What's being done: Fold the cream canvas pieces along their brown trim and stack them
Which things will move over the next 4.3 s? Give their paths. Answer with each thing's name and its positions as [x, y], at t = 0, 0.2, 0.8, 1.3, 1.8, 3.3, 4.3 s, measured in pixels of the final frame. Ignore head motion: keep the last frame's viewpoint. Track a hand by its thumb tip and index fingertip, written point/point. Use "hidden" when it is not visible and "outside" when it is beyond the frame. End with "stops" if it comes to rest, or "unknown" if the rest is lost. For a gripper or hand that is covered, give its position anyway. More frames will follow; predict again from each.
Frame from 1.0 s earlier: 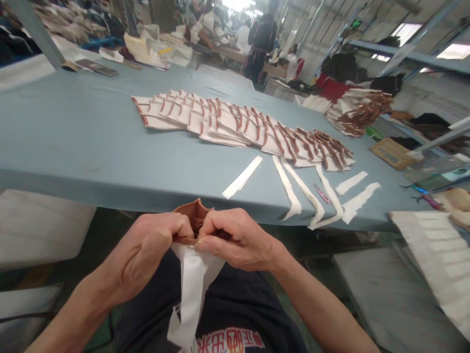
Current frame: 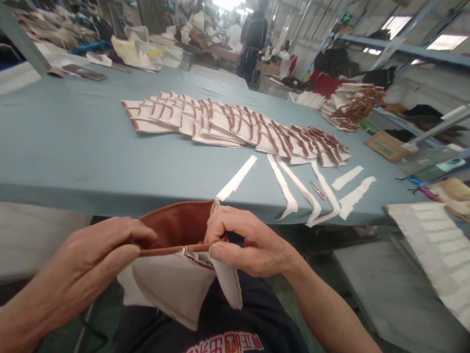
cream canvas pouch with brown trim: [182, 263] [196, 273] [196, 275] [190, 280] [188, 285] [179, 280] [176, 284]
left hand: [141, 240]/[158, 246] [174, 246]/[182, 252] [177, 250]/[186, 255] [188, 247]/[177, 275] [185, 248]/[184, 272] [186, 248]/[186, 265] [173, 255]/[170, 276]
right hand: [205, 251]/[220, 254] [201, 247]/[215, 250] [202, 242]/[214, 248] [182, 272]/[204, 255] [186, 257]/[197, 256] [186, 256]/[197, 253] [183, 257]/[189, 261]

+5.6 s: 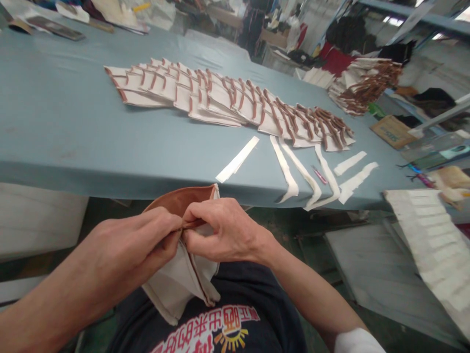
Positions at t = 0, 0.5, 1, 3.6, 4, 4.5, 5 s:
cream canvas pouch with brown trim: [181, 261] [179, 260] [175, 263] [170, 257] [192, 270] [199, 267] [203, 265]
right hand: [189, 234]/[191, 236] [184, 237]/[186, 240] [176, 245]/[180, 246] [197, 232]/[204, 233] [187, 235]/[192, 240] [204, 221]/[201, 224] [188, 255]/[206, 228]

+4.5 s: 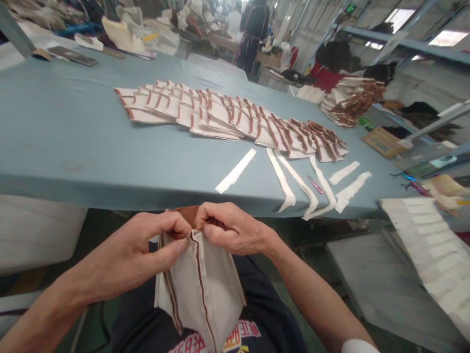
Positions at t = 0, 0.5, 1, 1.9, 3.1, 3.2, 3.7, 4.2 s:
cream canvas pouch with brown trim: [200, 277] [204, 273] [200, 277] [197, 282] [190, 288] [193, 286] [193, 277] [188, 275]
left hand: [184, 236]/[184, 253] [192, 235]/[191, 257] [194, 236]/[189, 262] [188, 241]/[183, 267] [188, 249]/[189, 268] [190, 252]/[189, 266] [185, 242]/[188, 261] [173, 234]/[175, 252]
right hand: [205, 232]/[202, 234] [191, 264]/[206, 238] [190, 258]/[208, 241] [194, 247]/[203, 243] [187, 253]/[194, 238] [184, 253]/[195, 240] [192, 235]/[199, 241] [195, 228]/[194, 235]

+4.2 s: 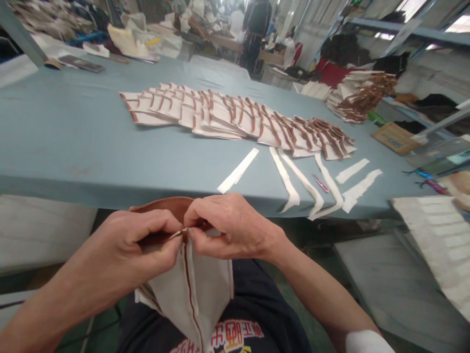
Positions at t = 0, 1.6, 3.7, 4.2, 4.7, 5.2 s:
cream canvas pouch with brown trim: [187, 275] [195, 255] [197, 259] [193, 247] [202, 264] [208, 265]
left hand: [172, 234]/[174, 252] [159, 238]/[184, 242] unknown
right hand: [194, 228]/[193, 235] [180, 244]/[189, 238] [195, 241]/[208, 227] [194, 263]/[208, 236] [174, 265]/[200, 229] [191, 254]/[203, 228]

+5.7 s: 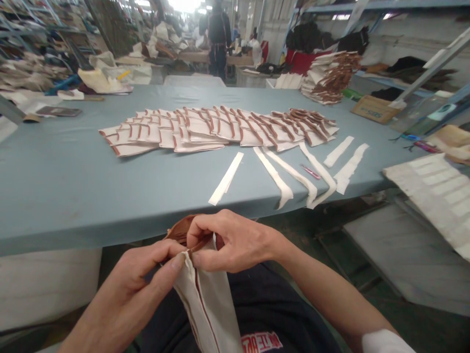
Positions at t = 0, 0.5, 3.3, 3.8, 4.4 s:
cream canvas pouch with brown trim: [204, 290] [201, 298] [191, 298] [198, 282] [192, 241]
left hand: [188, 253]/[184, 278] [185, 273]/[179, 295] unknown
right hand: [188, 265]/[193, 255] [180, 279]/[205, 262] [158, 281]/[190, 269] [152, 270]/[172, 242] [214, 208]/[217, 199]

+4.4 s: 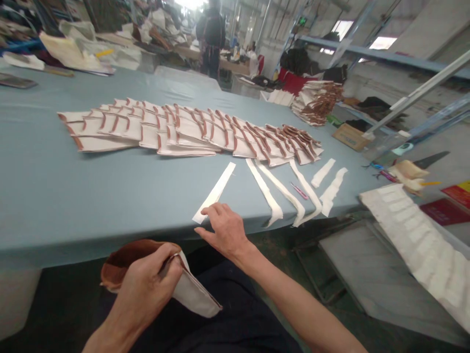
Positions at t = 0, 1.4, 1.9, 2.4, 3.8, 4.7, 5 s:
cream canvas pouch with brown trim: [167, 277] [186, 269] [184, 261] [191, 264] hidden outside outside
white fabric strip: [216, 191] [218, 186] [223, 188] [236, 156] hidden outside outside
left hand: [174, 255]/[182, 257] [194, 228]/[201, 218] [194, 230]/[201, 221] [194, 226]/[203, 219] unknown
right hand: [199, 227]/[203, 217] [229, 150]/[231, 153] [254, 125]/[258, 128] [228, 117]/[225, 123] [194, 273]/[195, 276] [163, 340]/[179, 347] [153, 350]/[177, 345]

